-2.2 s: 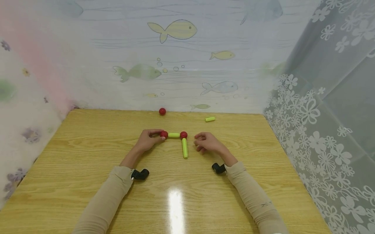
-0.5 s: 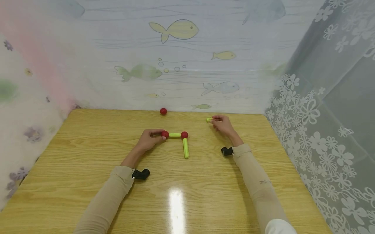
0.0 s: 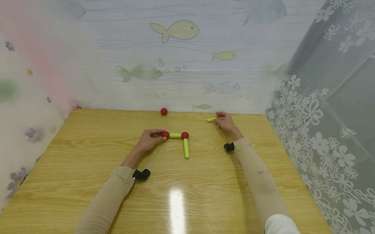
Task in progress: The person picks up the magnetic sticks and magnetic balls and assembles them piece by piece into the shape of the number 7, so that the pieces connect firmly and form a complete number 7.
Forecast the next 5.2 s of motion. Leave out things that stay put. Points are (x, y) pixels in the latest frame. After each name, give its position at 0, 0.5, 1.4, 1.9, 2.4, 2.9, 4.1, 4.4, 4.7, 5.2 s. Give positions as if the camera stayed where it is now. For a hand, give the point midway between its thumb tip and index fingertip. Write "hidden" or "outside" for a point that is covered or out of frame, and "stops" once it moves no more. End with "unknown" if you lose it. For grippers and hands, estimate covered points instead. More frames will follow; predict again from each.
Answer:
short yellow-green magnetic stick: (212, 120) (210, 121) (211, 122) (211, 121) (211, 122) (210, 123) (196, 134) (192, 139) (192, 143) (193, 146)
right hand: (213, 116) (211, 120) (211, 123) (211, 123) (211, 123) (210, 124) (195, 134) (191, 140) (189, 144) (189, 147)

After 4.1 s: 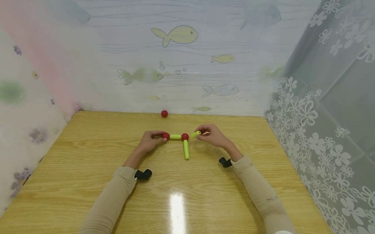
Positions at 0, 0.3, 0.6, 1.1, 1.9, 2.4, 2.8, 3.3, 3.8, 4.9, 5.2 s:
short yellow-green magnetic stick: (195, 135) (191, 140) (191, 143) (192, 145) (193, 148) (193, 153) (193, 156) (192, 163) (189, 167) (191, 168) (193, 167)
right hand: (194, 135) (190, 141) (188, 144) (188, 147) (189, 147) (189, 154) (188, 157) (190, 162) (188, 166) (189, 166) (191, 166)

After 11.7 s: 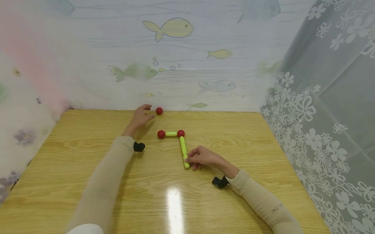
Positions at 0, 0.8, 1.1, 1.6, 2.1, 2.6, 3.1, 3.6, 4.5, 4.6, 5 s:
red magnetic ball: (159, 111) (159, 112) (160, 111) (159, 112) (160, 116) (157, 116) (155, 117) (161, 131) (174, 173) stops
left hand: (152, 110) (158, 111) (158, 110) (160, 111) (160, 115) (156, 116) (155, 117) (160, 132) (173, 174) (174, 176) (174, 177)

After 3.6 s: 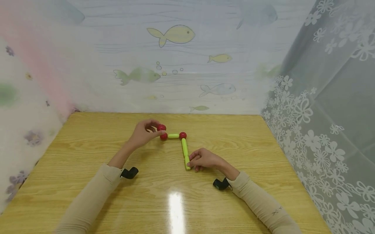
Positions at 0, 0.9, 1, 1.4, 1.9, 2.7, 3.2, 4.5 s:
red magnetic ball: (162, 129) (173, 168) (173, 170) (173, 171) (176, 173) (177, 172) (179, 172) (182, 171)
left hand: (162, 130) (172, 170) (173, 172) (174, 173) (176, 175) (176, 173) (178, 173) (180, 173)

